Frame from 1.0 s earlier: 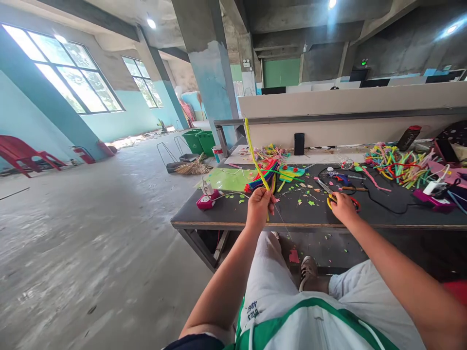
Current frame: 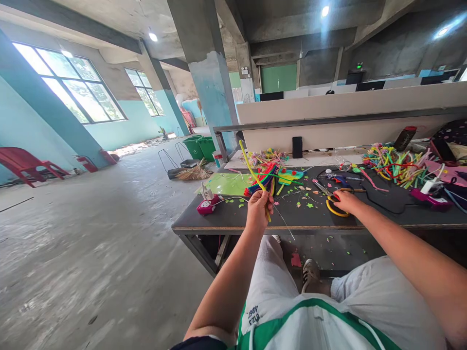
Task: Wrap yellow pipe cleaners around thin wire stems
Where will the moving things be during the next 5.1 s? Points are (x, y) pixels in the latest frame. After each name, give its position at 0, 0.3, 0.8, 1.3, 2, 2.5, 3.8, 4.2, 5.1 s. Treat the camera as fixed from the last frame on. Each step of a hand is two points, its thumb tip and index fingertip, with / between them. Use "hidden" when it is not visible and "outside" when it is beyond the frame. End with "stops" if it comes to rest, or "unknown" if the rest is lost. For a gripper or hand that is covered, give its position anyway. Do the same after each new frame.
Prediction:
wire stem wrapped in yellow pipe cleaner: (257, 179) (266, 184) (271, 190) (270, 190) (270, 188) (271, 190) (273, 177) (273, 178) (277, 174)
left hand: (268, 191)/(267, 197) (278, 195)/(276, 201) (284, 201)/(282, 207) (283, 201)/(283, 208) (283, 202)/(284, 210) (284, 203)/(284, 210) (289, 210)/(289, 217) (290, 212)/(292, 215) (291, 217)/(291, 218)
right hand: (334, 202)/(333, 195) (306, 219)/(300, 211) (301, 229)/(295, 230) (301, 229)/(296, 230) (302, 227)/(299, 231) (302, 229)/(299, 232) (293, 231)/(294, 232) stops

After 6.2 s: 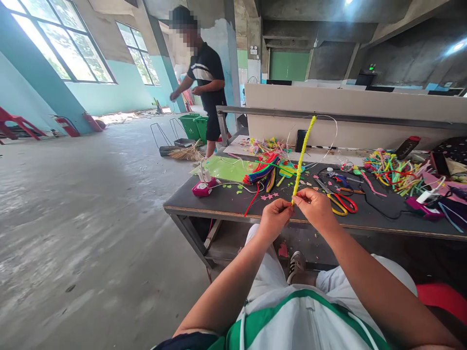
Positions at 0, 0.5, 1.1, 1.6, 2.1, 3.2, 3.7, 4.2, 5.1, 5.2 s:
wire stem wrapped in yellow pipe cleaner: (301, 162) (294, 166) (296, 166) (292, 166) (291, 167) (284, 164) (298, 160) (292, 168) (288, 173) (287, 175)
left hand: (294, 207)/(292, 210) (293, 207)/(290, 211) (294, 208)/(292, 213) (293, 206)/(292, 211) (293, 206)/(292, 211) (292, 205)/(291, 211) (296, 210)/(295, 213) (298, 214)/(296, 214) (299, 216)/(295, 222) (299, 217)/(295, 223)
right hand: (294, 197)/(293, 199) (297, 195)/(297, 197) (295, 198)/(296, 202) (295, 197)/(296, 200) (295, 197)/(296, 200) (295, 214)/(293, 218) (297, 210)/(301, 215) (296, 216)/(294, 219) (295, 224)/(294, 232) (295, 226)/(296, 234)

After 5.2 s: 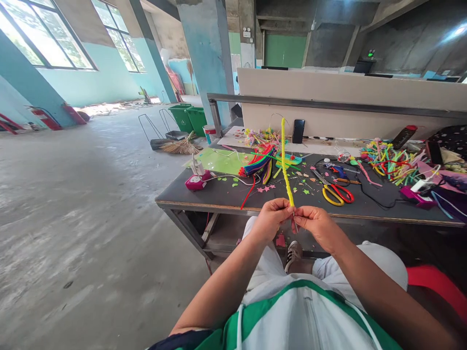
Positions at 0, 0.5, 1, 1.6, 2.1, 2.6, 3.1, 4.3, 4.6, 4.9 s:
wire stem wrapped in yellow pipe cleaner: (284, 165) (281, 163) (274, 164) (271, 171) (276, 170) (275, 175) (282, 171) (313, 178) (312, 188) (314, 196)
left hand: (296, 209)/(292, 214) (293, 209)/(289, 213) (296, 207)/(293, 213) (292, 207)/(288, 215) (293, 207)/(291, 215) (294, 209)/(290, 216) (300, 214)/(298, 220) (292, 220)/(294, 224) (301, 231)/(296, 233) (301, 233)/(296, 236)
right hand: (292, 218)/(293, 225) (294, 220)/(288, 219) (295, 213)/(293, 217) (292, 219)/(289, 223) (296, 225)/(298, 233) (296, 227)/(298, 237) (297, 219)/(294, 224) (298, 209)/(297, 210) (299, 214)/(299, 218) (305, 217)/(302, 223)

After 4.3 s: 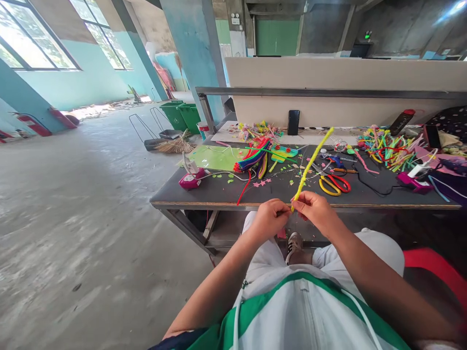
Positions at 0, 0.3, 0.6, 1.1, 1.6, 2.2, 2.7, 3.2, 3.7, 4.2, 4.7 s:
wire stem wrapped in yellow pipe cleaner: (307, 169) (306, 180) (308, 188) (308, 182) (319, 181) (313, 184) (306, 183) (309, 182) (279, 172) (273, 174) (270, 174)
left hand: (288, 213)/(290, 217) (296, 223)/(291, 226) (295, 226)/(291, 229) (298, 222)/(292, 227) (303, 232)/(299, 236) (299, 224)/(295, 231) (297, 227)/(292, 233) (300, 225)/(294, 232) (291, 213)/(288, 220) (290, 217)/(288, 225) (292, 219)/(290, 227)
right hand: (293, 202)/(292, 203) (294, 207)/(294, 211) (299, 210)/(297, 216) (296, 199)/(297, 205) (313, 199)/(309, 210) (305, 199)/(303, 208) (296, 205)/(298, 209) (303, 201)/(299, 205) (290, 223)/(289, 234) (292, 223)/(290, 235) (294, 225)/(292, 236)

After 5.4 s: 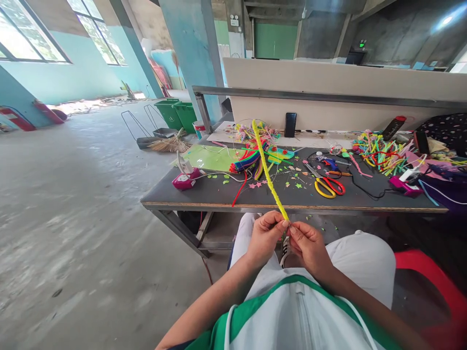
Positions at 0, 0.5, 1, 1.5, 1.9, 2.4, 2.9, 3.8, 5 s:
wire stem wrapped in yellow pipe cleaner: (266, 174) (269, 173) (269, 176) (265, 175) (270, 179) (270, 176) (274, 181) (306, 186) (273, 174)
left hand: (289, 222)/(287, 229) (290, 223)/(288, 230) (292, 224)/(290, 232) (295, 226)/(291, 234) (296, 225)/(291, 232) (292, 220)/(287, 227) (294, 223)/(290, 227) (299, 233)/(298, 238) (289, 218)/(284, 227)
right hand: (291, 228)/(288, 235) (291, 228)/(287, 235) (293, 229)/(291, 239) (297, 228)/(295, 239) (297, 226)/(297, 237) (296, 230)/(293, 239) (295, 235)/(293, 241) (296, 217)/(297, 219) (286, 232)/(288, 228)

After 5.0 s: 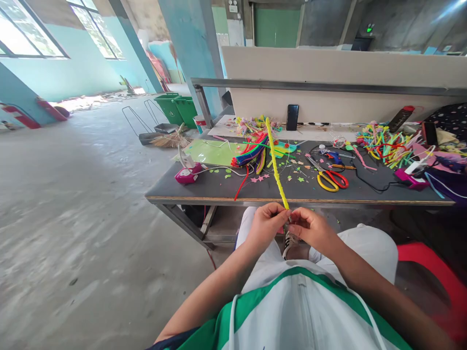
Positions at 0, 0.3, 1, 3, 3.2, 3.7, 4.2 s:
wire stem wrapped in yellow pipe cleaner: (275, 167) (268, 168) (265, 169) (224, 154) (221, 152) (225, 146) (232, 118)
scissors with yellow and red handles: (326, 175) (326, 175) (326, 175) (328, 173) (323, 174) (331, 171) (316, 195)
left hand: (291, 212)/(286, 220) (290, 212)/(286, 221) (288, 212)/(286, 222) (257, 196)/(256, 201) (257, 194)/(255, 199) (256, 185)/(254, 188) (264, 153)/(262, 160)
right hand: (288, 225)/(290, 221) (288, 223)/(289, 229) (291, 218)/(289, 224) (320, 188)/(318, 181) (328, 184)/(331, 177) (333, 175)/(329, 172) (312, 198)/(306, 195)

